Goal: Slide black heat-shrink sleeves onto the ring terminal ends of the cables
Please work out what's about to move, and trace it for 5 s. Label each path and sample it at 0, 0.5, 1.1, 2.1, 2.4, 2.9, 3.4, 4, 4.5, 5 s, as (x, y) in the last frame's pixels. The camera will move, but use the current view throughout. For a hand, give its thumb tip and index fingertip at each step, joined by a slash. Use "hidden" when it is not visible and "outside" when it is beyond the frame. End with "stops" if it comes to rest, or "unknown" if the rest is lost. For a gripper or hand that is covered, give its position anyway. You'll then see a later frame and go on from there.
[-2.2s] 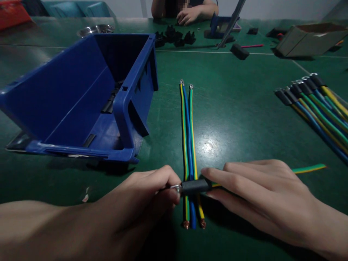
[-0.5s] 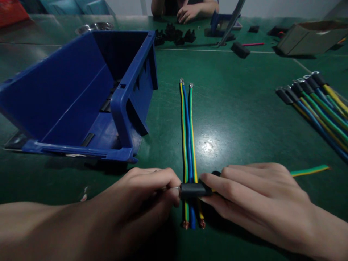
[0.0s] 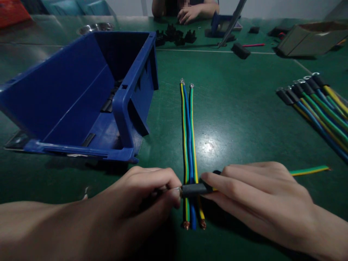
left hand: (180, 190)/(170, 219) (184, 185)/(171, 213) (180, 186)/(172, 204) (181, 185)/(174, 204) (180, 187)/(173, 207) (192, 193)/(178, 199) (182, 190)/(174, 210) (176, 182)/(178, 200) (171, 183)/(160, 210) (169, 185)/(156, 210)
right hand: (211, 185)/(203, 183) (218, 179)/(207, 179) (213, 188)/(199, 183) (213, 187)/(199, 181) (212, 187)/(200, 182) (210, 185)/(199, 183) (208, 196)/(202, 186) (217, 187)/(202, 184) (213, 188)/(206, 185) (209, 195)/(207, 197)

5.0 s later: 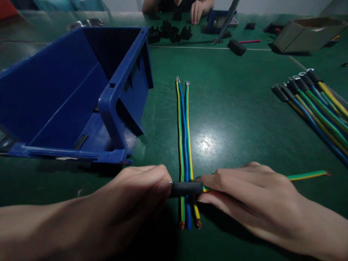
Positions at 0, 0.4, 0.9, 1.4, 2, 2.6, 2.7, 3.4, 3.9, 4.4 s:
left hand: (164, 185)/(151, 211) (173, 182)/(154, 216) (172, 187)/(155, 216) (171, 186)/(155, 213) (178, 196)/(193, 220) (192, 202)/(170, 230) (194, 201)/(173, 226) (188, 198)/(162, 227) (178, 198)/(160, 227) (170, 196)/(154, 223)
right hand: (204, 195)/(202, 196) (208, 190)/(200, 184) (209, 191)/(192, 184) (210, 186)/(191, 175) (206, 189)/(191, 180) (203, 193)/(192, 185) (203, 192)/(192, 187) (204, 201)/(191, 193) (204, 203)/(197, 195) (201, 211)/(191, 189)

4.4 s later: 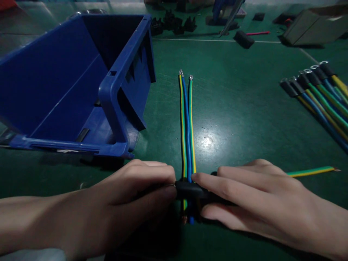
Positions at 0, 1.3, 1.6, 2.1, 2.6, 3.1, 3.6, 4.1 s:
green-yellow cable with ring terminal: (254, 182) (256, 179) (256, 179) (255, 179) (256, 179) (254, 178) (253, 179) (253, 174)
black heat-shrink sleeve: (191, 191) (194, 187) (194, 187) (196, 186) (197, 188) (195, 185) (196, 187) (194, 180)
left hand: (173, 191)/(157, 217) (182, 192)/(167, 213) (183, 187)/(162, 218) (184, 175)/(162, 216) (175, 196)/(173, 209) (168, 188)/(166, 206) (169, 195)/(161, 210) (178, 188)/(167, 203)
right hand: (206, 208)/(195, 185) (204, 187)/(197, 180) (210, 188)/(201, 182) (210, 183)/(202, 181) (208, 189)/(199, 184) (209, 188)/(193, 183) (206, 191)/(197, 187) (208, 181)/(200, 174)

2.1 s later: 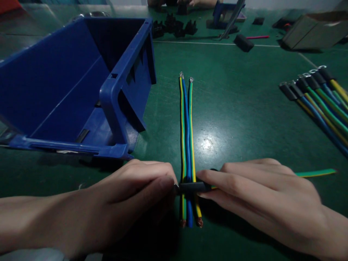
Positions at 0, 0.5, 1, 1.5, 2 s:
left hand: (183, 177)/(160, 218) (173, 198)/(171, 211) (166, 190)/(165, 208) (167, 197)/(159, 212) (176, 190)/(165, 205)
right hand: (209, 185)/(200, 182) (206, 191)/(198, 185) (207, 190)/(191, 185) (205, 193)/(195, 189) (206, 183)/(198, 176)

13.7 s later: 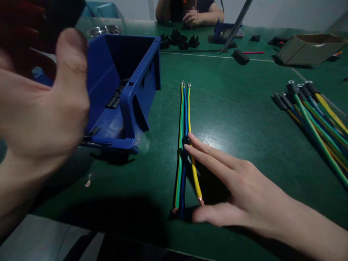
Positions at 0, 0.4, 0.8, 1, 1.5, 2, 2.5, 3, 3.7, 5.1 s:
green-yellow cable with ring terminal: (191, 141) (194, 131) (200, 129) (201, 136) (224, 133) (292, 91) (264, 118) (256, 140) (261, 163) (252, 172)
black heat-shrink sleeve: hidden (209, 222) (196, 198) (193, 188) (192, 187) (191, 183) (192, 184) (192, 185) (190, 176) (181, 160)
right hand: (187, 221)/(184, 146) (193, 184)/(186, 142) (199, 162)/(192, 142) (208, 165)/(200, 122) (217, 138)/(213, 130) (279, 110)/(264, 97) (251, 119)/(243, 117) (237, 123)/(230, 123) (220, 139)/(250, 171) (220, 160)/(201, 151)

